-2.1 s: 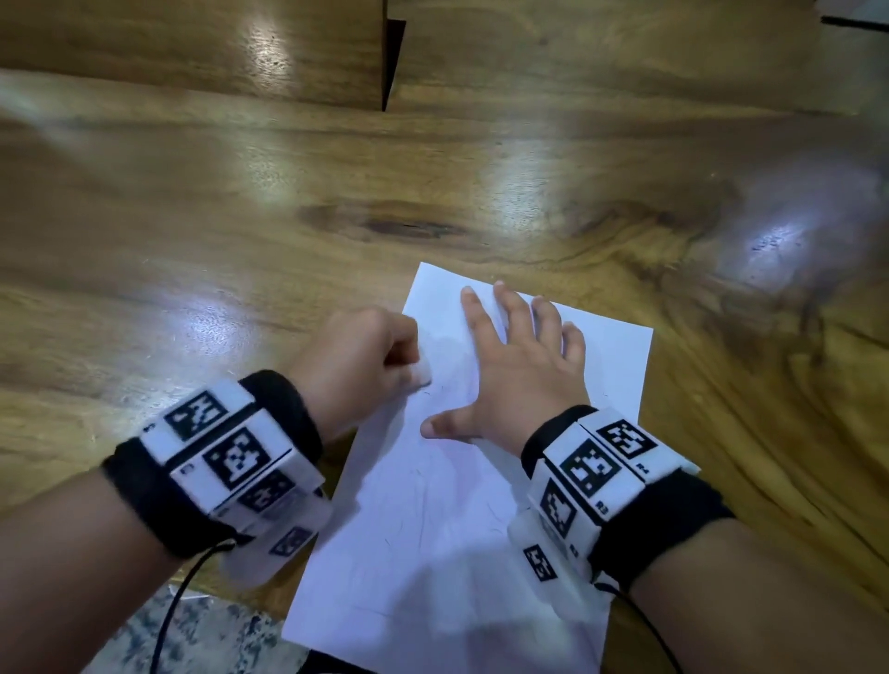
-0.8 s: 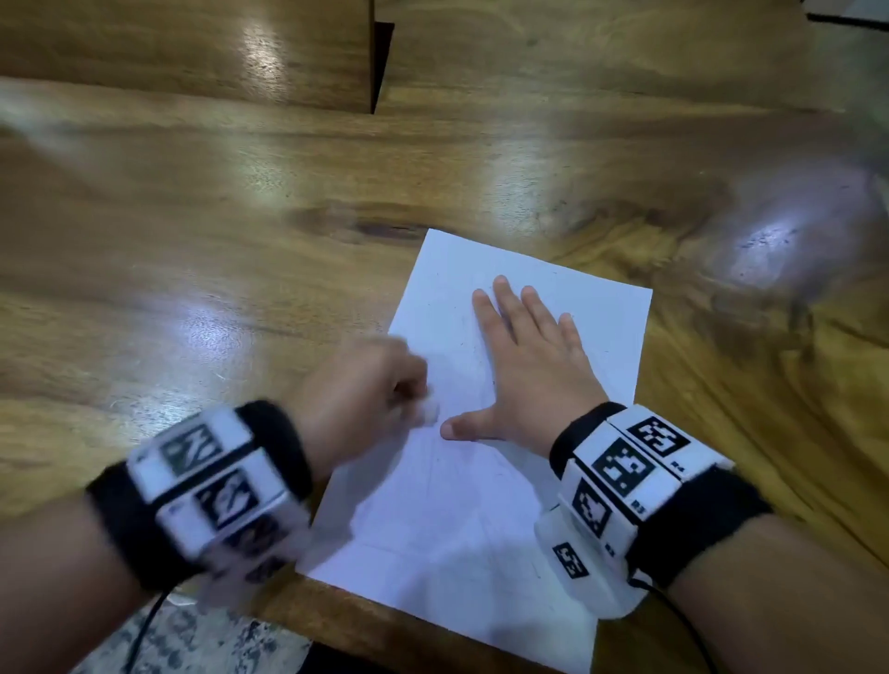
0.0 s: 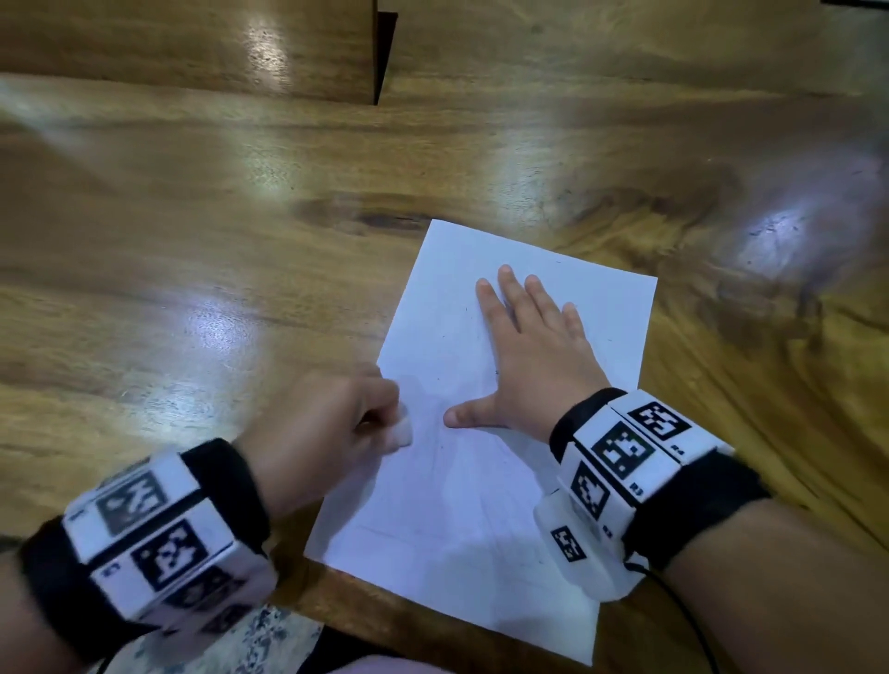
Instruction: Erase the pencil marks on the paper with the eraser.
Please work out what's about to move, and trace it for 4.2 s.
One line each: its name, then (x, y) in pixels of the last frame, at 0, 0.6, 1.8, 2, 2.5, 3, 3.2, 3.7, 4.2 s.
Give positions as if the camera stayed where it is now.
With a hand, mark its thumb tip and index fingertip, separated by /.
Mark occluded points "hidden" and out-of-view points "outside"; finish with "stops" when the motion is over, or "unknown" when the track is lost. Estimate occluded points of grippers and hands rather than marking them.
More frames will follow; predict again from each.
small white eraser: (399, 432) (408, 420) (463, 316) (426, 431) (432, 414) (470, 346) (469, 399) (469, 431) (471, 424)
left hand: (406, 435)/(378, 442) (414, 412)/(397, 415) (467, 305)/(460, 305) (418, 434)/(399, 435) (443, 411)/(423, 414) (484, 344)/(464, 343) (457, 389)/(452, 398) (462, 419)/(451, 427) (445, 410)/(449, 423)
right hand: (438, 414)/(482, 271) (438, 417)/(480, 273) (510, 401)/(472, 259) (513, 398)/(462, 265) (514, 398)/(457, 273) (512, 397)/(461, 270) (512, 398)/(461, 269) (513, 396)/(460, 269) (522, 395)/(486, 261)

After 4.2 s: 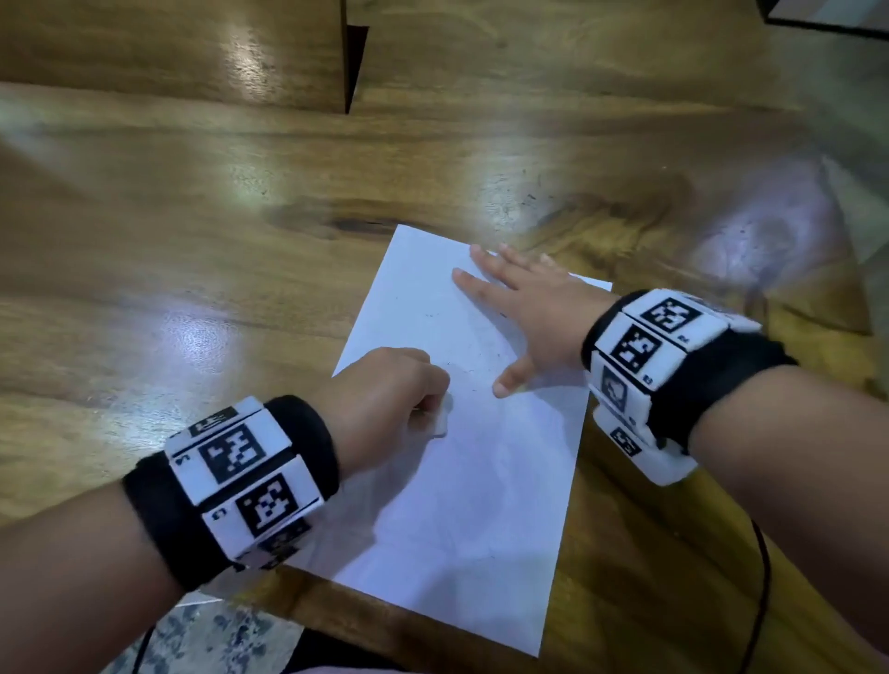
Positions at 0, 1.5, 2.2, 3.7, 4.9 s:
small white eraser: (439, 421) (502, 338) (499, 436) (512, 430) (548, 456)
left hand: (415, 408)/(417, 420) (504, 328)/(498, 327) (472, 430)/(471, 444) (525, 424)/(506, 418) (537, 436)/(536, 444)
right hand: (490, 393)/(454, 264) (515, 419)/(489, 277) (517, 414)/(491, 274) (549, 437)/(537, 284) (555, 457)/(538, 286)

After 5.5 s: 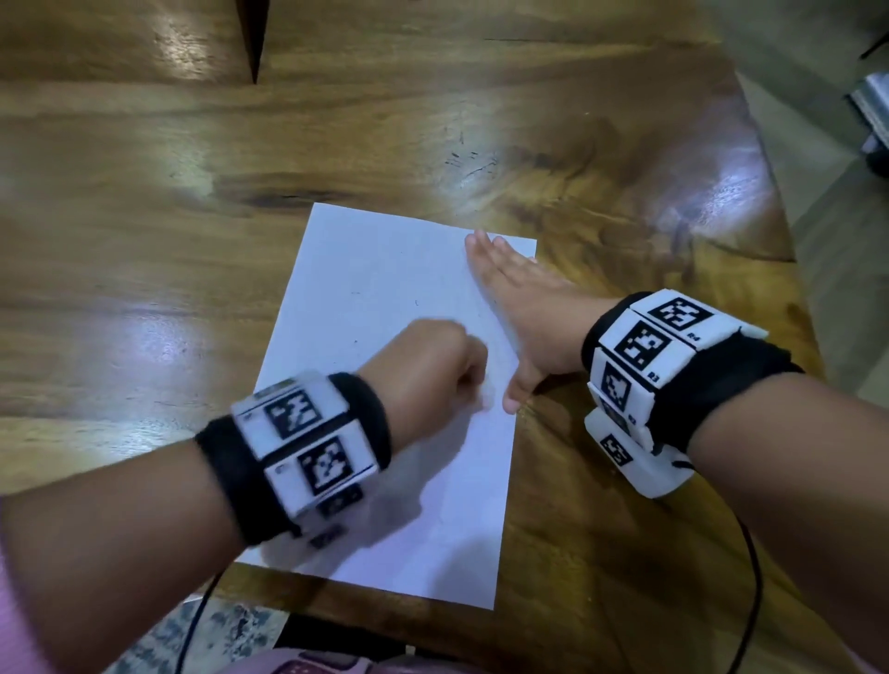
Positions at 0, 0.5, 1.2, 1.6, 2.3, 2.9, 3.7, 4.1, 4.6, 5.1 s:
small white eraser: (483, 396) (473, 366) (434, 459) (430, 466) (490, 373) (444, 390) (402, 363) (446, 361) (484, 379) (496, 343)
white sheet of paper: (385, 388) (385, 388) (385, 388) (385, 388) (385, 388) (388, 392) (400, 347) stops
left hand: (482, 382)/(472, 383) (466, 357)/(463, 358) (422, 459)/(416, 475) (410, 466)/(401, 474) (477, 356)/(476, 358) (448, 384)/(435, 380) (406, 355)/(400, 346) (449, 349)/(441, 333) (479, 373)/(473, 370) (496, 326)/(489, 320)
right hand: (498, 419)/(469, 236) (498, 417)/(467, 243) (498, 416)/(467, 242) (500, 415)/(468, 242) (497, 417)/(468, 243) (497, 384)/(468, 232) (474, 331)/(473, 213) (486, 444)/(484, 264) stops

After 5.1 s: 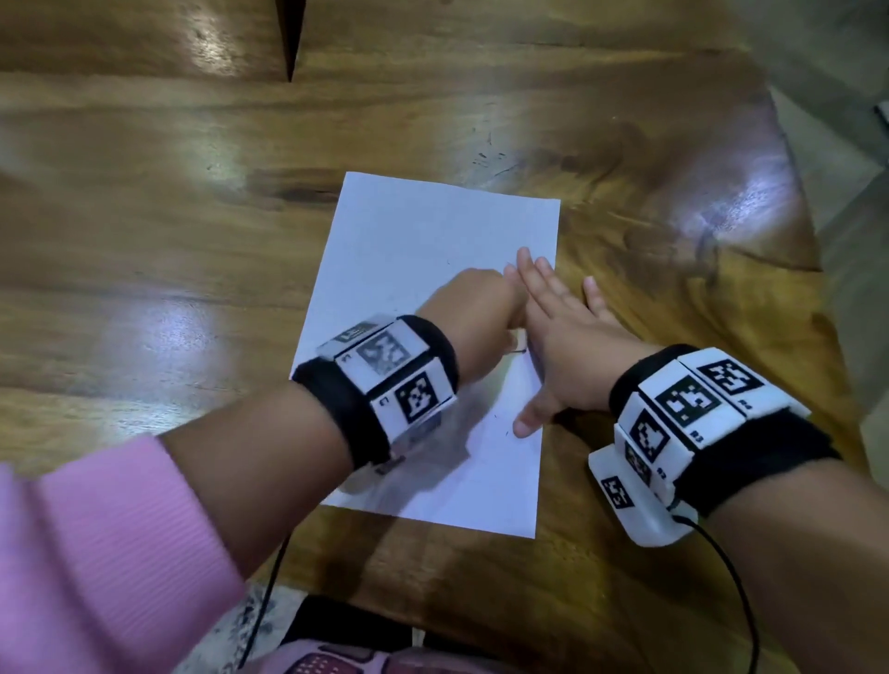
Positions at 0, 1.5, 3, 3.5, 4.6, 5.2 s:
small white eraser: (518, 341) (457, 454) (503, 418) (476, 430) (502, 442) (453, 330)
left hand: (519, 324)/(512, 318) (436, 454)/(436, 469) (493, 413)/(488, 421) (475, 427)/(457, 435) (486, 432)/(483, 440) (463, 321)/(448, 309)
right hand: (507, 442)/(510, 264) (508, 442)/(511, 268) (521, 417)/(510, 267) (522, 418)/(511, 267) (520, 419)/(511, 268) (486, 413)/(471, 275)

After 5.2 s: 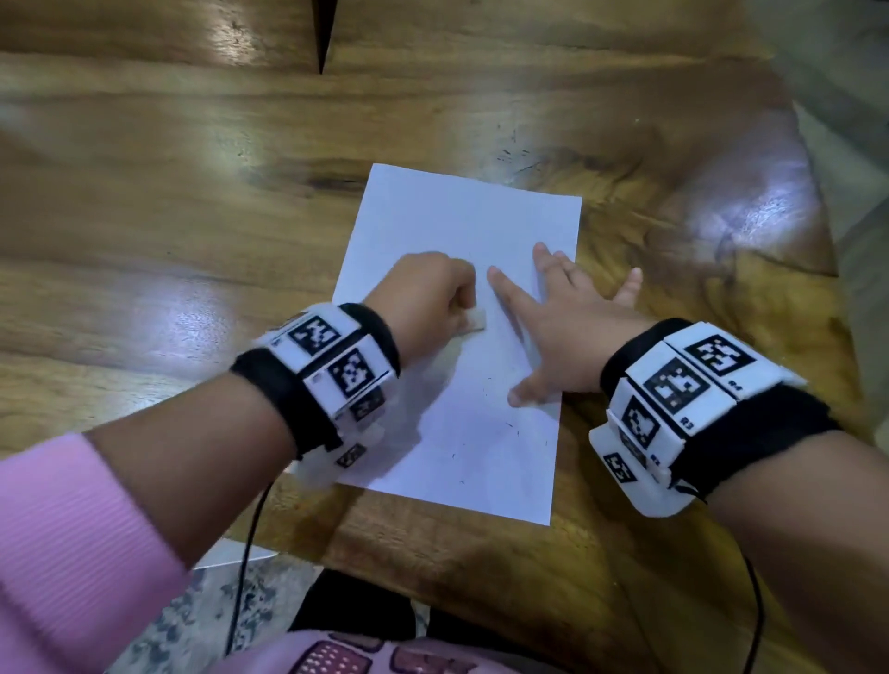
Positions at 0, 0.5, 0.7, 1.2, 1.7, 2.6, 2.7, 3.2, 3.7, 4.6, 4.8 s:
small white eraser: (474, 320) (473, 313) (452, 419) (458, 443) (460, 428) (488, 391) (481, 449) (492, 470) (457, 476) (460, 341) (463, 322)
left hand: (484, 311)/(470, 299) (473, 302)/(467, 299) (427, 417)/(428, 429) (453, 435)/(440, 442) (455, 419)/(447, 428) (475, 386)/(469, 391) (461, 448)/(457, 456) (470, 469)/(470, 476) (442, 474)/(442, 484) (461, 340)/(453, 331) (463, 322)/(457, 310)
right hand: (503, 402)/(492, 267) (506, 401)/(494, 270) (507, 402)/(494, 270) (507, 401)/(494, 269) (506, 401)/(494, 269) (506, 402)/(493, 270) (507, 402)/(494, 269) (508, 405)/(493, 272) (506, 404)/(494, 267) (489, 413)/(479, 263) (483, 417)/(470, 268)

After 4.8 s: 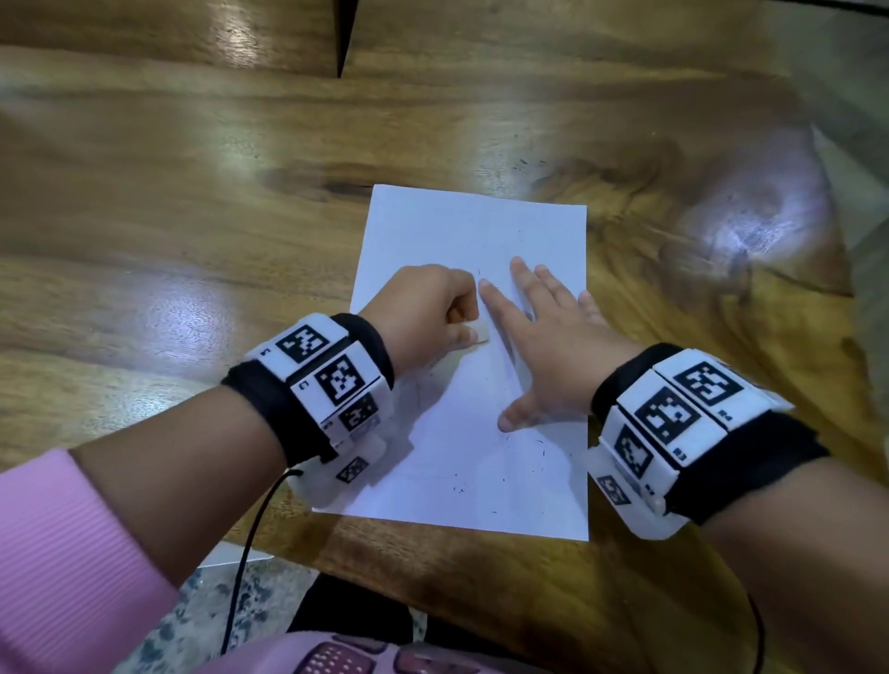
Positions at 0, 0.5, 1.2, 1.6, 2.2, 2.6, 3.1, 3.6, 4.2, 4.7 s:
small white eraser: (476, 332) (466, 435) (464, 422) (458, 426) (469, 471) (440, 462) (439, 345) (438, 335) (452, 353) (458, 371)
left hand: (477, 332)/(471, 320) (458, 424)/(450, 430) (462, 416)/(447, 423) (450, 424)/(439, 435) (452, 463)/(450, 475) (448, 453)/(425, 457) (450, 340)/(433, 332) (438, 332)/(426, 332) (453, 347)/(444, 340) (461, 365)/(447, 369)
right hand: (494, 429)/(485, 278) (495, 424)/(494, 276) (497, 421)/(496, 272) (495, 421)/(495, 271) (495, 420)/(494, 271) (495, 419)/(494, 271) (466, 419)/(459, 278) (468, 419)/(461, 281) (471, 429)/(471, 279) (472, 445)/(467, 287)

